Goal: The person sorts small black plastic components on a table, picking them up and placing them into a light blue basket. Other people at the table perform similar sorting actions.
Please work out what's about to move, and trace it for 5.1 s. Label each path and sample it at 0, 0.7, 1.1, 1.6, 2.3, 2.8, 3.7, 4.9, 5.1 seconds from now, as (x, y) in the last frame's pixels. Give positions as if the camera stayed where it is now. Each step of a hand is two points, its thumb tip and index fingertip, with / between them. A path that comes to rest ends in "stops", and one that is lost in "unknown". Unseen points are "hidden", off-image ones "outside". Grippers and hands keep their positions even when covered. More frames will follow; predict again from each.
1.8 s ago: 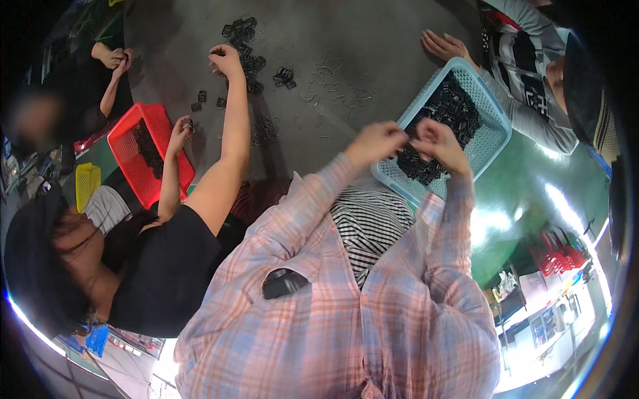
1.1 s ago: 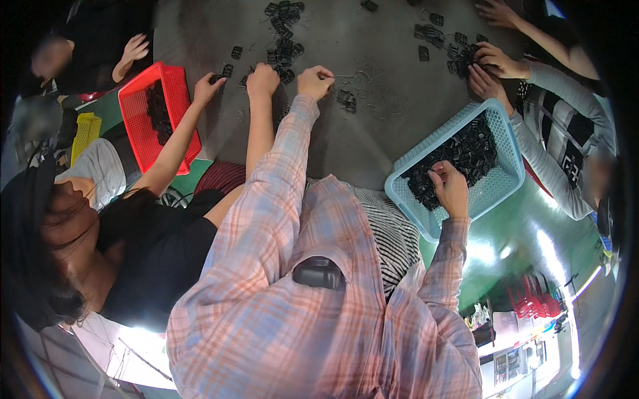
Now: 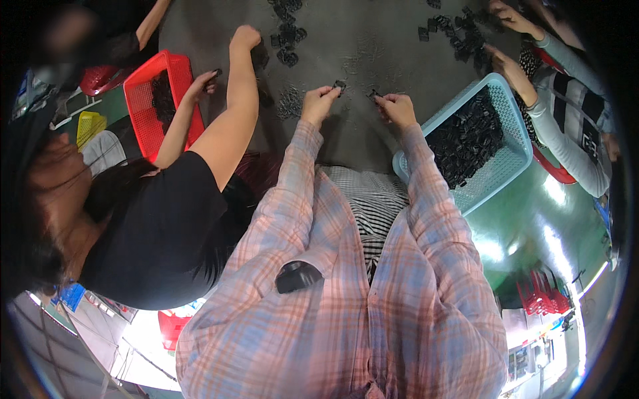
scattered thin wire hooks: (365, 60) (360, 62) (349, 69) (323, 93) hidden hidden hidden hidden hidden
handful of black plastic components: hidden hidden hidden hidden outside outside (377, 28) (367, 55) (383, 64)
left hand: (339, 89)/(339, 95) (402, 95)/(395, 70) (394, 55)/(386, 34) (404, 126)/(406, 102) (334, 1)/outside outside (371, 30)/(368, 18) (373, 26)/(373, 24) (388, 61)/(386, 51)
right hand: (375, 100)/(380, 106) (471, 161)/(477, 159) (460, 146)/(462, 141) (435, 105)/(436, 105) (383, 49)/(383, 29) (378, 53)/(377, 33) (392, 23)/(402, 12) (430, 40)/(423, 49) (413, 50)/(414, 64)

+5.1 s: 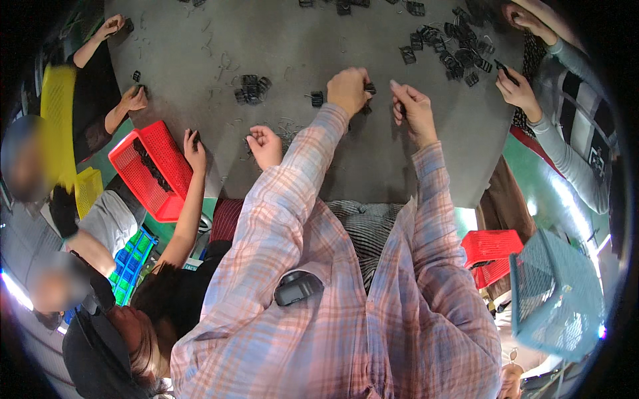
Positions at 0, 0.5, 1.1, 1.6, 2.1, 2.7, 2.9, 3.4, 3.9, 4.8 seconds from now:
handful of black plastic components: (363, 98) (336, 107) (332, 101) (288, 87) (301, 100) (339, 127) (420, 169) (449, 192) (377, 163) (315, 167)
few black plastic components: hidden hidden hidden (362, 114) (365, 113) (387, 138) (447, 187) (455, 216) hidden hidden
small black plastic component: hidden hidden hidden hidden hidden (360, 152) (360, 152) (360, 152) (413, 163) (385, 150)
left hand: (369, 92)/(365, 80) (330, 96)/(317, 94) (329, 89)/(320, 81) (282, 72)/(287, 75) (308, 103)/(297, 104) (346, 114)/(351, 110) (427, 155)/(431, 155) (453, 191)/(463, 179) (377, 162)/(393, 140) (318, 152)/(325, 152)
right hand: (394, 86)/(396, 101) (348, 114)/(358, 105) (333, 107)/(344, 91) (354, 116)/(359, 117) (363, 117)/(365, 117) (389, 124)/(382, 124) (452, 175)/(445, 172) (471, 181)/(479, 176) (421, 165)/(421, 148) (388, 144)/(383, 133)

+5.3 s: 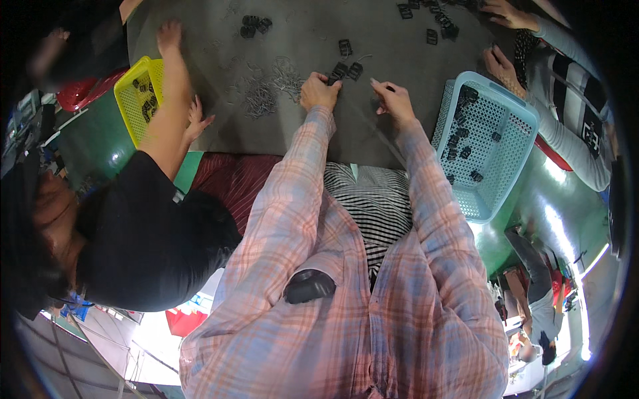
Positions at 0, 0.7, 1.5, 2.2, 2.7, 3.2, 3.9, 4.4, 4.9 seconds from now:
small black plastic component: (329, 80) (314, 75) hidden hidden hidden hidden hidden hidden hidden
small black plastic component: (345, 47) (345, 47) (351, 40) (331, 63) (319, 21) hidden hidden hidden hidden
cluster of black plastic components: hidden hidden (448, 24) (448, 24) (445, 3) (392, 47) (386, 55) (389, 48) (376, 12)
left hand: (339, 84)/(325, 82) (329, 75)/(320, 72) (355, 44)/(351, 34) (332, 45)/(332, 43) (325, 18)/(332, 16) (325, 42)/(323, 41) (333, 35)/(323, 40) (317, 13)/(321, 12) (343, 31)/(332, 27)
right hand: (374, 83)/(371, 91) (407, 98)/(416, 102) (488, 112)/(492, 104) (405, 78)/(409, 68) (437, 9)/(458, 16) (381, 52)/(388, 51) (386, 62)/(392, 53) (392, 54)/(392, 44) (369, 15)/(376, 10)

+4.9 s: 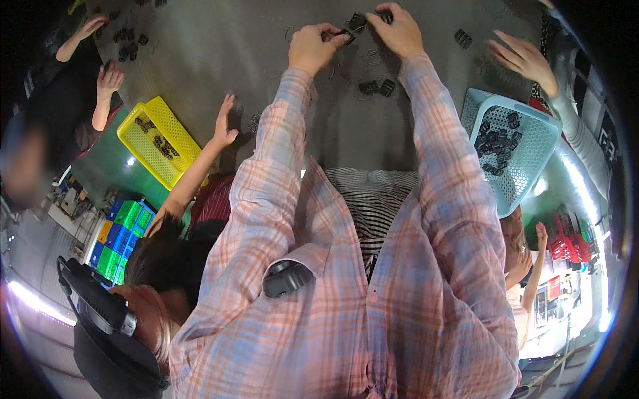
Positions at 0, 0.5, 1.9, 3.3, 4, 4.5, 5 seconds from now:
cluster of black plastic components: (384, 17) (404, 49) (431, 78) hidden hidden hidden hidden
few black plastic components: hidden hidden outside (302, 50) (288, 46) (305, 36) (344, 127)
small black plastic component: hidden hidden hidden (400, 91) (400, 91) (405, 94) (416, 103)
left hand: (349, 41)/(335, 34) (327, 28)/(325, 34) outside (316, 64)/(304, 52) (288, 36)/(289, 27) (321, 37)/(300, 36) (361, 105)/(360, 107)
right hand: (375, 15)/(382, 5) (407, 31)/(399, 37) (411, 76)/(412, 77) (395, 112)/(394, 125) (412, 104)/(411, 108) (419, 94)/(419, 85) (418, 108)/(425, 100)

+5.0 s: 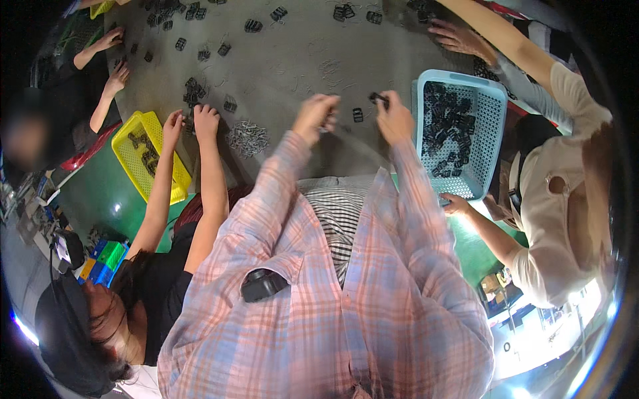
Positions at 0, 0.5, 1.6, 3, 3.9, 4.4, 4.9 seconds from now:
small black plastic component: (378, 99) (437, 125) hidden hidden hidden hidden hidden
small black plastic component: hidden hidden (264, 31) (293, 71) (279, 75) (264, 86) hidden
small black plastic component: hidden hidden (284, 18) (312, 61) (322, 67) (338, 70) (319, 83)
left hand: (337, 98)/(336, 102) (398, 136)/(405, 131) (273, 37)/(263, 26) (296, 73)/(286, 65) (292, 75)/(284, 82) (277, 78)/(280, 84) (288, 76)/(278, 78)
right hand: (380, 101)/(385, 96) (431, 133)/(436, 122) (292, 16)/(303, 9) (319, 64)/(328, 59) (316, 65)/(321, 59) (327, 57)/(326, 62) (318, 86)/(324, 74)

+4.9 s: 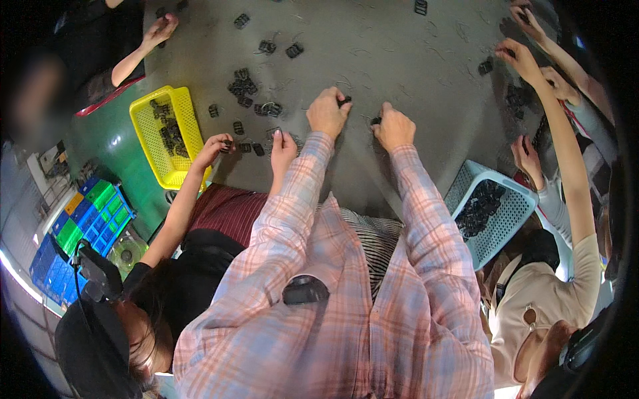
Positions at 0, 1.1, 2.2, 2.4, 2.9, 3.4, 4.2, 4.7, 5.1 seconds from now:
small black plastic component: (377, 121) (403, 31) hidden hidden hidden hidden hidden hidden hidden
left hand: (350, 103)/(339, 101) (307, 67)/(303, 68) (355, 250)/(358, 239) (351, 246)/(352, 233) (384, 220)/(388, 203) (357, 174)/(361, 163) (428, 8)/outside outside outside
right hand: (376, 123)/(386, 114) (396, 30)/(402, 33) (480, 229)/(493, 220) (462, 226)/(483, 217) (426, 126)/(452, 117) (392, 8)/outside (459, 71)/(477, 60) stops

